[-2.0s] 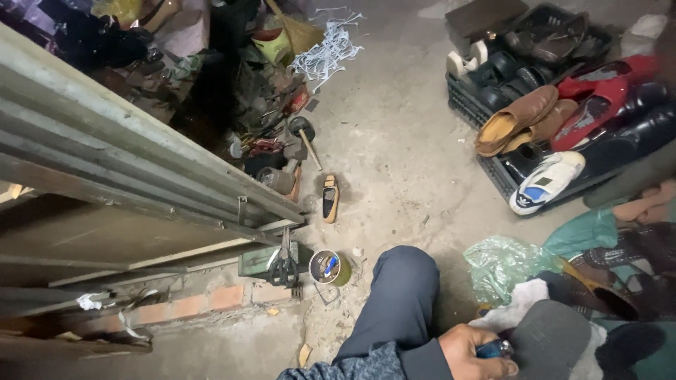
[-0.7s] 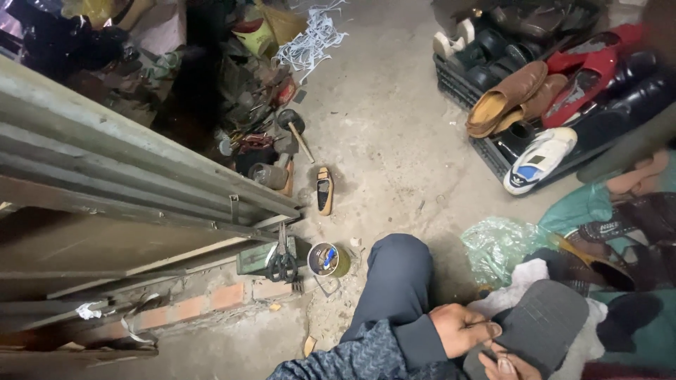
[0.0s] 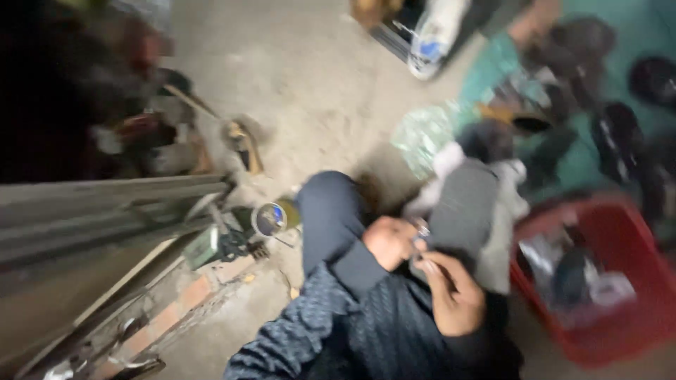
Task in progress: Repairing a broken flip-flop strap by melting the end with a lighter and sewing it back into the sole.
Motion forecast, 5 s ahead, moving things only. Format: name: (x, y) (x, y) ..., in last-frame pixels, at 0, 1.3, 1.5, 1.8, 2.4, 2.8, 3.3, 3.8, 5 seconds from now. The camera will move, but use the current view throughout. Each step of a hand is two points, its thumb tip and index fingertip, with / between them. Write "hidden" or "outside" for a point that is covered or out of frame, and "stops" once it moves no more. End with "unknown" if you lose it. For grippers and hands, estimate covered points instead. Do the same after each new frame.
dark grey flip-flop: (461, 216) (467, 214) (466, 215) (467, 216) (466, 223) (462, 232) (381, 181) (359, 161) (412, 210)
blue lighter: (418, 234) (429, 222) (429, 222) (428, 223) (409, 230) (405, 245) (334, 209) (313, 202) (394, 231)
left hand: (420, 241)/(403, 249) (424, 214)/(420, 241) (425, 212)/(420, 240) (424, 211)/(422, 242) (432, 240)/(415, 243) (426, 257)/(409, 257) (361, 202)/(337, 224) (339, 191)/(332, 213) (418, 238)/(408, 241)
right hand: (429, 266)/(424, 258) (427, 260)/(425, 250) (429, 262)/(427, 250) (427, 264)/(422, 255) (437, 271)/(430, 264) (461, 283)/(456, 267) (496, 256)/(487, 251) (379, 283)/(428, 236) (474, 249)/(473, 233)

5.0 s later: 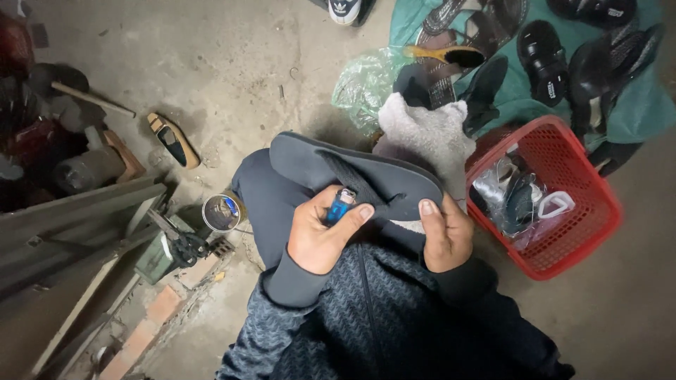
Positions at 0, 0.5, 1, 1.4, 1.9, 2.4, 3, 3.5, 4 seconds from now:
dark grey flip-flop: (356, 177) (365, 186) (383, 174) (447, 160) (484, 154) (474, 177) (418, 167) (406, 172) (418, 170)
blue lighter: (340, 206) (339, 202) (342, 213) (239, 194) (199, 245) (175, 241) stops
wooden-handled sewing awl: hidden hidden hidden hidden hidden hidden (226, 215) (412, 226) (425, 213)
left hand: (367, 206)/(358, 211) (363, 203)/(358, 212) (368, 211)/(341, 229) (250, 194)/(250, 186) (190, 247)/(188, 256) (208, 242)/(195, 242) (228, 210)/(230, 201) (390, 248)/(404, 227) (412, 228)/(432, 209)
right hand: (425, 204)/(422, 187) (402, 203)/(412, 184) (420, 190)/(431, 171) (478, 178)/(489, 157) (514, 190)/(515, 203) (500, 238)/(518, 205) (469, 199)/(447, 208) (453, 217)/(433, 228) (460, 217)/(438, 224)

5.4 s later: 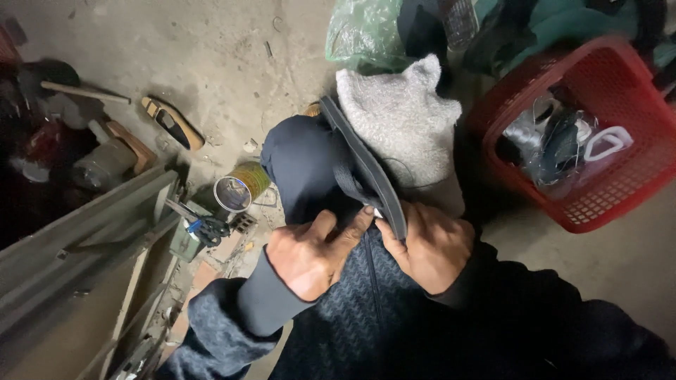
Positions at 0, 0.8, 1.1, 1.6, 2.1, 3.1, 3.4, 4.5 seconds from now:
dark grey flip-flop: (362, 166) (327, 185) (326, 184) (345, 195) (345, 195) (345, 195) (345, 195) (342, 169)
wooden-handled sewing awl: (343, 227) (282, 218) (281, 229) (289, 242) (301, 259) (301, 259) (301, 259) (326, 217)
black thread: (407, 174) (403, 186) (405, 190) (453, 241) (518, 282) (401, 167) (394, 162) (376, 158)
left hand: (336, 236)/(367, 211) (295, 221)/(302, 217) (294, 221)/(300, 216) (304, 293)/(316, 270) (362, 317)/(372, 301) (302, 174)/(314, 157) (309, 135)/(328, 115) (332, 213)/(330, 218)
right hand: (379, 221)/(401, 210) (370, 241)/(367, 223) (380, 272)/(363, 260) (339, 372)/(328, 366) outside (561, 250)/(536, 230) (571, 246)/(550, 255) (370, 215)/(359, 189)

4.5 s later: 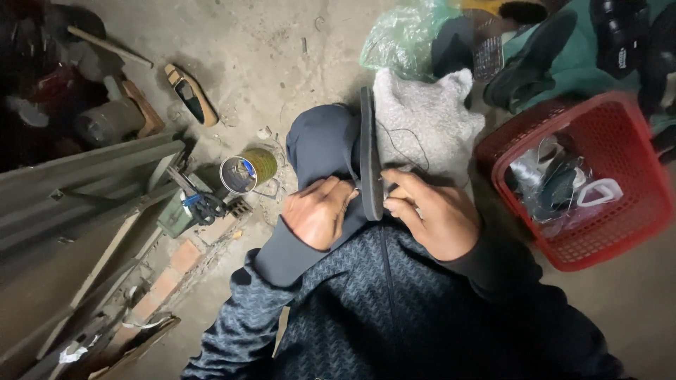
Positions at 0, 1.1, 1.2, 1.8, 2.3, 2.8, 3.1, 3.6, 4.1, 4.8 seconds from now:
dark grey flip-flop: (369, 154) (366, 153) (366, 152) (365, 156) (365, 156) (365, 156) (387, 153) (366, 157) (366, 157) (380, 150)
wooden-handled sewing awl: (346, 196) (340, 194) (341, 195) (241, 218) (296, 214) (342, 219) (321, 229) (264, 230) (308, 215) (365, 201)
black thread: (407, 148) (405, 148) (406, 147) (304, 202) (443, 189) (400, 192) (354, 203) (429, 183) (434, 179) (378, 192)
left hand: (353, 193)/(348, 199) (356, 198)/(340, 200) (357, 198)/(335, 203) (248, 211)/(244, 230) (291, 202)/(317, 215) (349, 210)/(353, 183) (335, 219)/(314, 245) (268, 221)/(279, 214) (332, 199)/(335, 189) (371, 194)/(360, 210)
right hand: (391, 200)/(385, 174) (396, 202)/(383, 189) (392, 200)/(380, 188) (407, 220)/(403, 192) (580, 198)/(581, 223) (358, 237)/(386, 169) (409, 189)/(426, 163) (480, 175)/(492, 200) (648, 197)/(652, 205) (389, 199)/(415, 205)

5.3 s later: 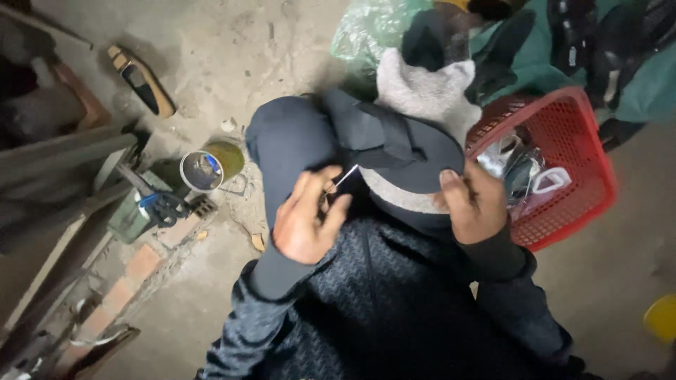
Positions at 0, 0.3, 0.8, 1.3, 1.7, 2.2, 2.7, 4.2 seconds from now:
dark grey flip-flop: (393, 142) (389, 140) (387, 142) (377, 142) (369, 143) (346, 150) (353, 149) (360, 154)
wooden-handled sewing awl: (336, 185) (363, 190) (391, 195) (381, 186) (362, 195) (306, 175) (313, 174) (299, 205)
black thread: hidden hidden hidden (443, 159) (443, 159) (386, 165) (407, 228) (389, 217)
left hand: (346, 195)/(333, 196) (352, 207)/(365, 185) (386, 207)/(405, 195) (359, 208)/(388, 187) (358, 209)/(384, 191) (309, 174)/(319, 171) (318, 178)/(320, 177) (310, 200)/(292, 219)
right hand: (447, 172)/(437, 187) (440, 172)/(437, 189) (434, 190)/(436, 189) (389, 197)/(413, 194) (379, 202)/(400, 189) (385, 188)/(394, 163) (427, 237)/(419, 236) (416, 225)/(401, 228)

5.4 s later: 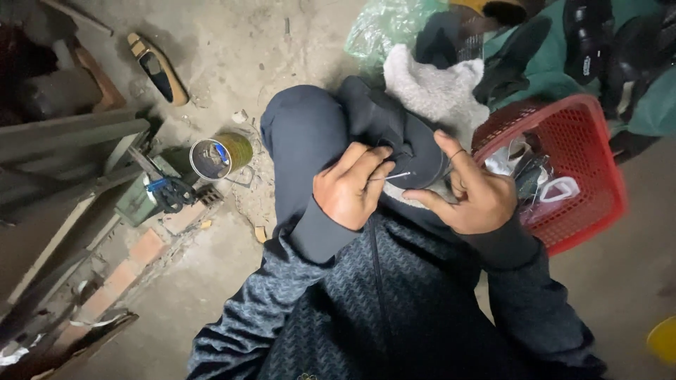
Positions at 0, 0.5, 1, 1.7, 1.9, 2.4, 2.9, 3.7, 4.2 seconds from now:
dark grey flip-flop: (393, 132) (400, 130) (391, 136) (391, 136) (391, 136) (391, 136) (391, 136) (409, 145) (405, 147)
wooden-handled sewing awl: (380, 178) (396, 185) (375, 193) (390, 216) (386, 214) (358, 218) (362, 231) (399, 233) (423, 231)
black thread: (417, 166) (430, 163) (431, 187) (468, 159) (467, 162) (427, 169) (429, 171) (411, 204) hidden
left hand: (386, 162)/(389, 151) (399, 159)/(403, 154) (397, 183)/(400, 183) (392, 196)/(401, 192) (388, 197)/(401, 195) (366, 215)/(375, 211) (376, 208)/(387, 210) (408, 211)/(421, 215) (444, 212)/(441, 214)
right hand: (404, 193)/(440, 138) (409, 192)/(446, 138) (426, 189)/(448, 169) (566, 131)/(560, 159) (589, 143)/(582, 170) (440, 170)/(454, 148) (425, 201)/(429, 150) (449, 191)/(447, 186) (440, 189)/(450, 176)

